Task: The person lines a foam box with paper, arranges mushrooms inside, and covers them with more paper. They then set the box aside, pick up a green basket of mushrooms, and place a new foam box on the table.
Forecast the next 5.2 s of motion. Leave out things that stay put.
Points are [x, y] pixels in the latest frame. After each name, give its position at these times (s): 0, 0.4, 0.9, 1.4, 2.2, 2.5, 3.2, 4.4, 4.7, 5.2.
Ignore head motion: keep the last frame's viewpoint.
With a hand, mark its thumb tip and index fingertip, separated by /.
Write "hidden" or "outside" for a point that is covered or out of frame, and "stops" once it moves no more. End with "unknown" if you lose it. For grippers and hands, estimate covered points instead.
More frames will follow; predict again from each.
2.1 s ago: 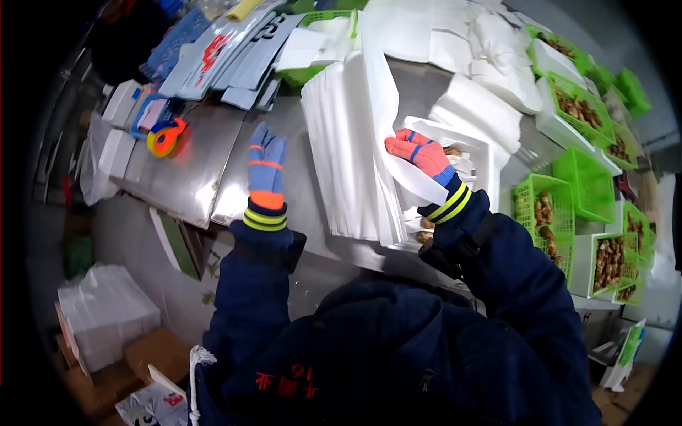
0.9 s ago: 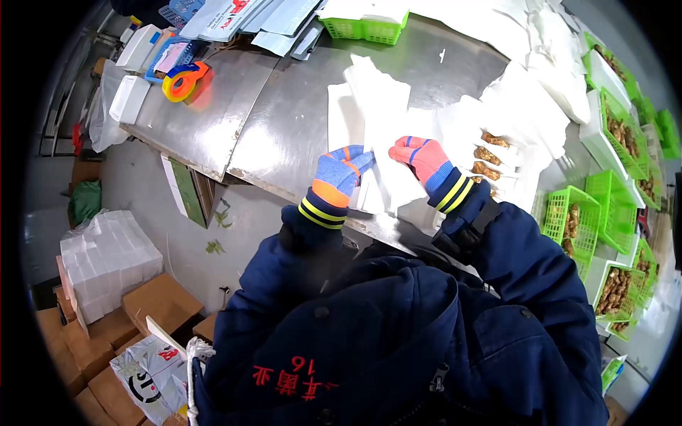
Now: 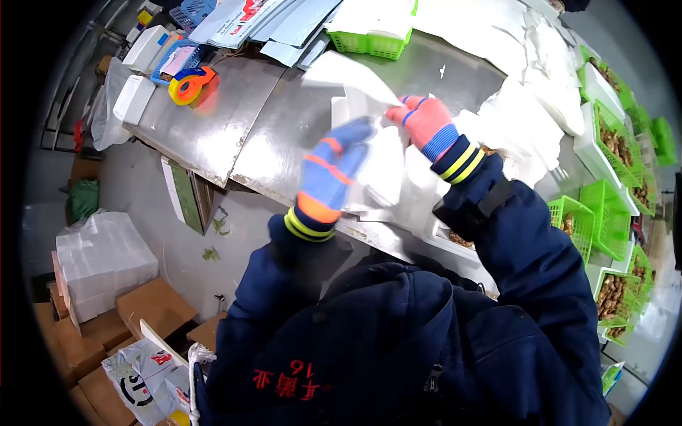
folded white paper bundle: [373, 122] [368, 116] [397, 134] [553, 212] [453, 197] [452, 193] [447, 192] [468, 160] stops
folded white paper bundle: [357, 170] [357, 170] [357, 170] [357, 170] [357, 170] [357, 170] [357, 170] [382, 150] [428, 146] [518, 191]
left hand: [365, 150]/[367, 130] [269, 152]/[301, 146] [434, 94]/[457, 85] [541, 211]/[567, 209] [489, 174]/[505, 148] [460, 179]/[470, 152] [463, 175]/[459, 155] [370, 153]/[376, 152] [416, 182]/[434, 173] [497, 244]/[504, 224]
right hand: [385, 121]/[381, 120] [394, 41]/[353, 22] [462, 99]/[483, 49] [552, 232]/[578, 176] [468, 186]/[477, 187] [454, 217]/[478, 198] [423, 226]/[441, 224] [408, 170]/[418, 147] [450, 155]/[448, 131] [525, 216]/[549, 198]

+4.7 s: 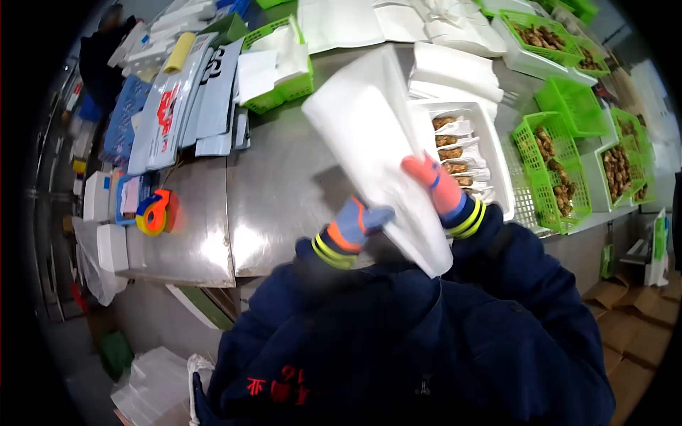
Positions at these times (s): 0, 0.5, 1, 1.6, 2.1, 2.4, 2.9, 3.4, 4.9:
folded white paper bundle: [423, 133] [423, 133] [423, 133] [423, 133] [423, 133] [428, 178] [412, 183] stops
folded white paper bundle: [382, 160] [490, 144] [485, 147] [474, 175] [473, 167] [473, 173] stops
long white paper sheet: [341, 21] [341, 21] [341, 21] [341, 21] [341, 21] [341, 21] [341, 21] [341, 21] [365, 10]
left hand: [389, 202]/[400, 182] [489, 206]/[485, 183] [472, 134]/[469, 113] [473, 146]/[466, 130] [469, 170]/[473, 137] [446, 157]/[438, 135] [451, 166]/[439, 136] [383, 43]/[380, 32] [397, 25]/[396, 24]
right hand: [402, 165]/[390, 139] [499, 164]/[511, 134] [479, 161]/[485, 134] [474, 215]/[479, 216] [477, 210]/[477, 196] [511, 174]/[510, 160] [499, 162]/[507, 127] [497, 167]/[503, 138] [493, 165]/[496, 146]

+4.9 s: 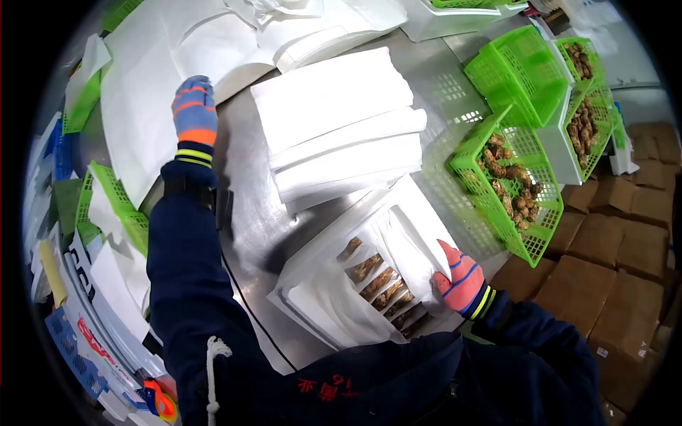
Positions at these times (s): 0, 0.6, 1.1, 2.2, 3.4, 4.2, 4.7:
long white paper sheet: [160, 80] [337, 288] [391, 274] [374, 276] [397, 279] [430, 264] [430, 264]
slender pale mushroom: hidden hidden hidden hidden hidden [512, 186] [460, 313]
mottled brown mushroom: hidden hidden hidden hidden [499, 192] [499, 192] [515, 198]
left hand: [207, 85]/[207, 84] [350, 380]/[359, 377] [363, 387]/[338, 370] [344, 379]/[329, 372] [413, 353]/[412, 348] [506, 314]/[508, 305] [468, 323]/[471, 306]
right hand: [440, 276]/[439, 243] [467, 303]/[514, 256] [465, 303]/[454, 290] [472, 289]/[459, 290] [468, 327]/[472, 311] [502, 209]/[507, 200] [530, 193]/[521, 178]

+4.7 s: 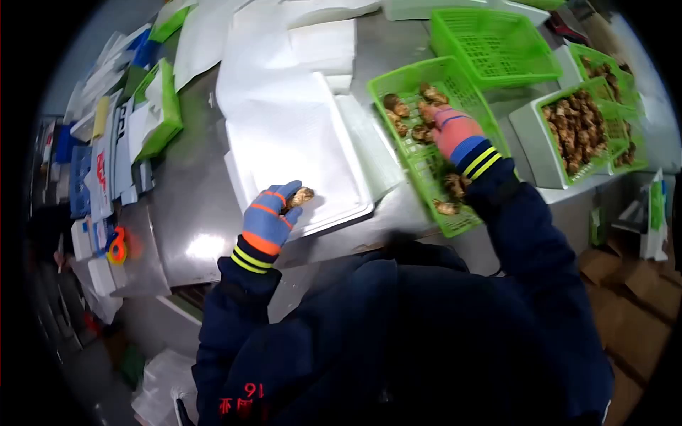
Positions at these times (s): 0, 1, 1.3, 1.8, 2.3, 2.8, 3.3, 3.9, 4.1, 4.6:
slender pale mushroom: [300, 197] [292, 220] stops
mottled brown mushroom: [423, 133] [334, 201] stops
tan mushroom: hidden hidden hidden hidden hidden hidden hidden [427, 119] [429, 114] [434, 105]
left hand: [303, 210]/[302, 184] [284, 224]/[288, 216] [273, 208]/[271, 193] [277, 194]/[279, 194] [274, 212]/[276, 210] [276, 210]/[276, 206] [272, 212]/[274, 209] [282, 224]/[283, 215] [273, 218]/[269, 197] [337, 176]/[334, 148]
right hand: [436, 127]/[426, 110] [345, 194]/[332, 188] [335, 178]/[327, 169] [336, 174]/[335, 168] [343, 156]/[328, 122] [341, 171]/[335, 158] [342, 180]/[343, 177] [339, 206]/[331, 195] [433, 106]/[428, 97] [440, 113]/[443, 105]

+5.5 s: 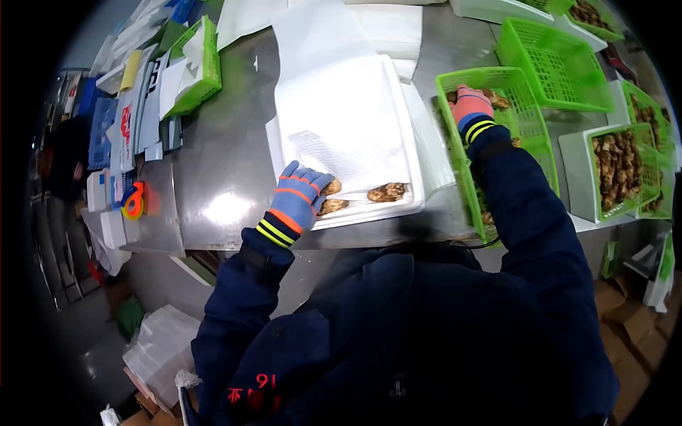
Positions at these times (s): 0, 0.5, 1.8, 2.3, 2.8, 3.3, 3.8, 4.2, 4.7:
dark-capped mushroom: [453, 98] [378, 161] [384, 172] stops
left hand: [321, 196]/[330, 179] [321, 194]/[327, 182] [316, 189]/[316, 169] [313, 152]/[283, 122] [311, 177]/[288, 145] [317, 182]/[296, 147] [316, 173]/[307, 157] [300, 174]/[280, 146] [329, 189]/[324, 179]
right hand: [448, 102]/[460, 92] [393, 173]/[377, 153] [401, 169]/[388, 155] [405, 111]/[403, 90] [398, 123]/[388, 86] [400, 140]/[406, 132] [402, 156]/[412, 154] [398, 156]/[406, 153] [385, 187]/[376, 163]

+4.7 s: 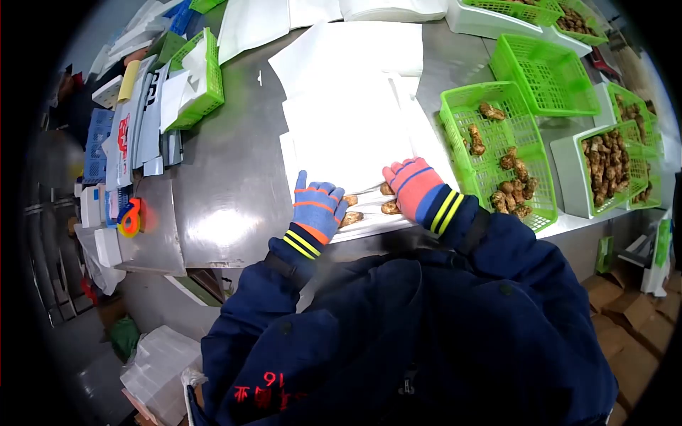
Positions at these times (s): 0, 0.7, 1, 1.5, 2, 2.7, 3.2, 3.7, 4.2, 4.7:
long white paper sheet: [343, 128] [337, 120] [349, 111] [349, 124] stops
small slender mushroom: [475, 140] [475, 140] [475, 140] [475, 140] [475, 140] [477, 137] [341, 173] [342, 180] stops
plump brown mushroom: [491, 112] [491, 112] [491, 112] [491, 112] [491, 112] [491, 112] [491, 111] [503, 108] [393, 156] [392, 169]
left hand: [345, 202]/[340, 193] [288, 61]/[299, 55] [297, 118]/[303, 104] [337, 205]/[342, 194] [381, 198]/[394, 183] [399, 210]/[406, 194] [338, 181]/[341, 161] [330, 191]/[335, 174] stops
right hand: [399, 198]/[390, 176] [400, 197]/[399, 181] [394, 206]/[398, 184] [532, 169]/[532, 163] [524, 212]/[518, 191] [478, 147]/[484, 133] [505, 120]/[506, 103] [501, 113]/[503, 93] [403, 159]/[384, 149] [398, 168]/[396, 161]

